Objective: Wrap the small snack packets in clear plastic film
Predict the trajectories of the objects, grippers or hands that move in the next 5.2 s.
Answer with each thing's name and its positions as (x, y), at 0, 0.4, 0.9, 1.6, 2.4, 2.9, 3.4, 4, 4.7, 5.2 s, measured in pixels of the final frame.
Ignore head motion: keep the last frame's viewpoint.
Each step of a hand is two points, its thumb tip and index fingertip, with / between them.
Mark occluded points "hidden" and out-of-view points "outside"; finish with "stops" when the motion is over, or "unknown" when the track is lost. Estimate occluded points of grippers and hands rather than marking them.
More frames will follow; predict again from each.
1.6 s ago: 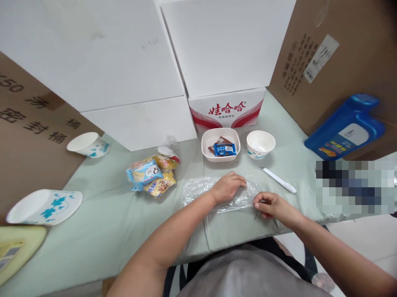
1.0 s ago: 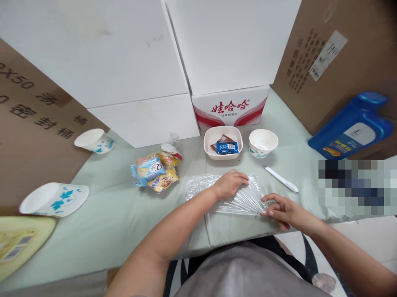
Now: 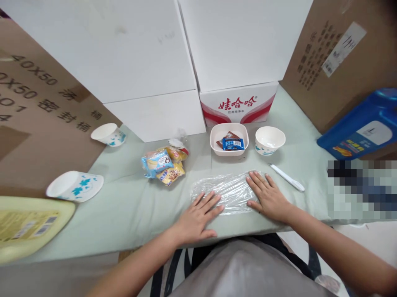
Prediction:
clear plastic film: (228, 194) (231, 198) (233, 191) (230, 192) (234, 195) (232, 189) (231, 188) (228, 182) (228, 183) (231, 182)
left hand: (217, 234)/(225, 206) (194, 220)/(202, 219) (198, 200)/(199, 195) (193, 191)/(193, 183) (236, 229)/(245, 214) (234, 227)/(241, 208) (233, 226)/(240, 208) (226, 198)/(231, 193) (223, 198)/(228, 183) (227, 198)/(232, 188)
right hand: (248, 201)/(246, 179) (270, 227)/(261, 213) (264, 205)/(260, 197) (260, 186)/(261, 182) (241, 177)/(236, 180) (236, 181)/(234, 176) (238, 184)/(235, 177) (234, 202)/(229, 190) (230, 175)/(228, 175) (232, 170)/(233, 171)

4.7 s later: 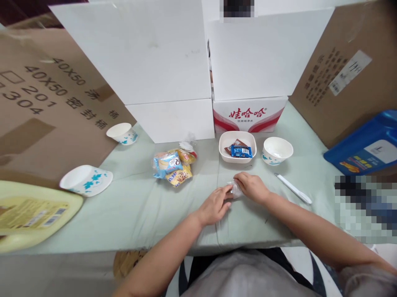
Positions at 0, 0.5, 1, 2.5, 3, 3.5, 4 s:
clear plastic film: (234, 189) (237, 189) (243, 159) (278, 151) stops
clear plastic film: (188, 144) (188, 144) (188, 144) (193, 142) (242, 177) (242, 184) (240, 185)
red and white snack packet: (187, 148) (187, 148) (187, 148) (194, 145) (241, 179) (242, 185) (240, 185)
white utility knife: (295, 189) (295, 189) (295, 189) (295, 189) (295, 189) (261, 182) (280, 183)
left hand: (229, 204)/(235, 189) (232, 205)/(238, 195) (235, 167)/(240, 170) (194, 137)/(192, 135) (238, 186)/(241, 184) (241, 198)/(241, 188) (239, 193)/(235, 173)
right hand: (237, 181)/(234, 181) (238, 177)/(239, 177) (245, 174)/(245, 173) (246, 172)/(245, 172) (254, 173)/(251, 171) (263, 184)/(257, 179) (279, 183)/(275, 181)

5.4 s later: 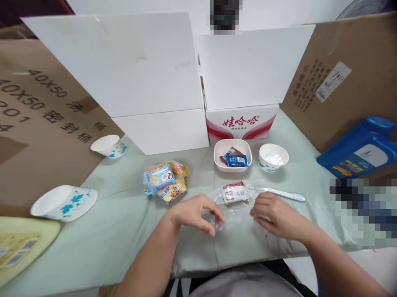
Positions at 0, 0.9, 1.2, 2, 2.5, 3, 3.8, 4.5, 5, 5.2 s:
clear plastic film: (236, 202) (238, 215) (238, 212) (234, 217) (235, 211) (233, 209) (228, 197) (232, 198) (233, 195) (233, 194)
red and white snack packet: (234, 193) (239, 189) (241, 147) (237, 148) stops
left hand: (221, 232)/(225, 222) (225, 225)/(226, 181) (227, 224)/(225, 183) (231, 211)/(226, 183) (218, 232)/(220, 214) (196, 227)/(197, 232) (198, 188)/(196, 184) (229, 208)/(230, 189) (216, 225)/(212, 212) (206, 213)/(207, 212)
right hand: (255, 215)/(250, 216) (244, 193)/(238, 183) (243, 156)/(243, 144) (234, 223)/(234, 186) (266, 253)/(249, 215) (274, 218)/(268, 221) (257, 185)/(255, 183) (247, 196)/(243, 181) (260, 220)/(257, 205) (263, 211)/(260, 203)

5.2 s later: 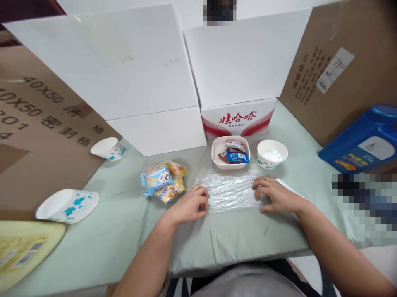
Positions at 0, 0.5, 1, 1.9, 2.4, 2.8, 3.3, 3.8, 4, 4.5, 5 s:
clear plastic film: (231, 192) (231, 189) (232, 190) (242, 224) (232, 195) (230, 195) (230, 198) (230, 194) (232, 202) (232, 201) (229, 196)
left hand: (204, 212)/(205, 211) (201, 191)/(201, 192) (202, 184)/(200, 181) (228, 217)/(241, 211) (231, 225)/(243, 212) (231, 226)/(242, 212) (229, 208)/(229, 202) (225, 212)/(222, 207) (224, 210)/(223, 209) (227, 213)/(227, 210) (223, 204)/(227, 201)
right hand: (261, 210)/(259, 201) (261, 186)/(259, 188) (261, 185)/(258, 180) (260, 243)/(249, 241) (229, 172)/(228, 175) (232, 190)/(225, 186) (230, 196)/(225, 187) (241, 207)/(235, 209) (243, 223)/(231, 209) (242, 217)/(236, 214) (239, 211)/(234, 208)

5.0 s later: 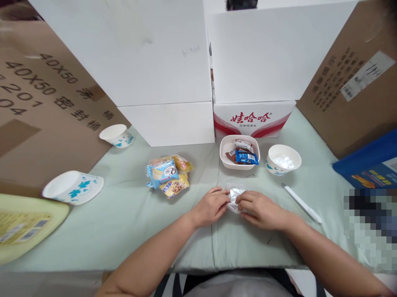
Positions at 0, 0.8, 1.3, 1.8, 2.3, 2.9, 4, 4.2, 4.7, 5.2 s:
clear plastic film: (234, 199) (234, 193) (235, 191) (257, 162) (269, 162) (285, 163) stops
clear plastic film: hidden hidden hidden hidden hidden (163, 173) (241, 205) (240, 204) (236, 205) (241, 208)
light blue snack packet: (163, 170) (163, 170) (163, 170) (163, 170) (163, 170) (163, 172) (240, 205) (240, 204) (236, 204) (240, 205)
white utility knife: (303, 204) (303, 204) (303, 204) (303, 204) (303, 204) (292, 195) (258, 214) (281, 205) (294, 222) (294, 222)
left hand: (227, 206)/(231, 204) (227, 202)/(234, 197) (230, 206)/(234, 201) (223, 199)/(228, 196) (224, 201)/(228, 196) (162, 180)/(157, 165) (238, 219)/(237, 192) (239, 218)/(237, 196) (238, 219)/(236, 197) (234, 206)/(231, 204)
right hand: (243, 216)/(238, 212) (240, 190)/(238, 184) (238, 190)/(235, 184) (268, 170)/(258, 166) (281, 160)/(275, 157) (284, 195)/(282, 191) (262, 209)/(251, 204) (281, 202)/(274, 198) (244, 205)/(238, 202) (252, 207)/(250, 207)

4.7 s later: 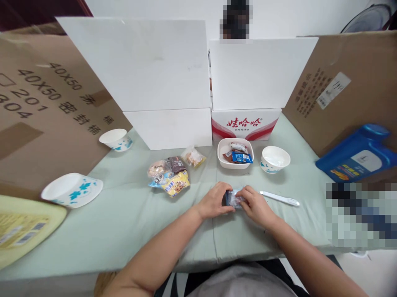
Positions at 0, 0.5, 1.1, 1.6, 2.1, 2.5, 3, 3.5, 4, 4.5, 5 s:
clear plastic film: (234, 199) (239, 201) (240, 197) (238, 196) (237, 196) (235, 210) (229, 215) (234, 211) (229, 213) (233, 210) (232, 201)
light blue snack packet: (234, 199) (238, 199) (239, 198) (237, 196) (237, 197) (236, 198) (235, 198) (232, 147) (224, 148) stops
left hand: (236, 211)/(233, 192) (232, 200)/(230, 199) (207, 182)/(205, 174) (232, 201)/(233, 200) (224, 191)/(227, 191) (235, 248)/(235, 244) (227, 218)/(227, 185) (227, 221)/(227, 187) (219, 219)/(221, 184) (215, 230)/(215, 202) (201, 212)/(200, 217)
right hand: (241, 199)/(235, 197) (248, 200)/(247, 200) (273, 189)/(273, 183) (244, 204)/(240, 198) (248, 189)/(244, 183) (244, 192)/(238, 189) (246, 202)/(239, 188) (238, 147)/(231, 139) (232, 199)/(229, 182) (257, 223)/(247, 198) (269, 205)/(264, 206)

